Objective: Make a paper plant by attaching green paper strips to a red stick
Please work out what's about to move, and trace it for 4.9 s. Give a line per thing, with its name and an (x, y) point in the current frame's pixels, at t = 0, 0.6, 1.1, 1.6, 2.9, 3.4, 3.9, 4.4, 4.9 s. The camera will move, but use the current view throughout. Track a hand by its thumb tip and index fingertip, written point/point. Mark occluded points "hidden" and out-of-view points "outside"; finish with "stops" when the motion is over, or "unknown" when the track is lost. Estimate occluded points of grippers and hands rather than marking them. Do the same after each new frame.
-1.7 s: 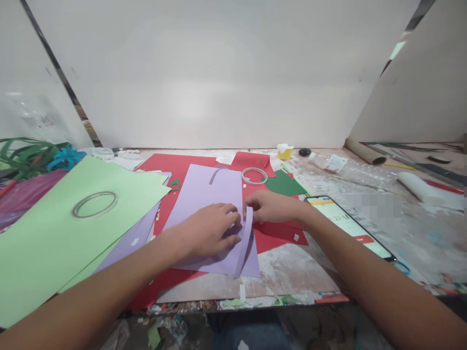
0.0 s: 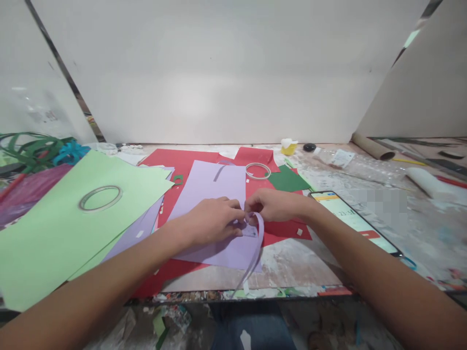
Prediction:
purple paper strip: (256, 219) (269, 217) (250, 206) (207, 189) (218, 192) (234, 159) (239, 161) (230, 167) (241, 166)
thin white tape roll: (258, 170) (258, 170) (258, 170) (258, 170) (256, 170) (258, 157) (249, 160) (248, 163) (251, 163)
left hand: (240, 230)/(241, 229) (240, 230)/(240, 229) (244, 213)/(246, 196) (233, 181)/(226, 195) (235, 191)/(230, 194) (243, 158)/(243, 162) unknown

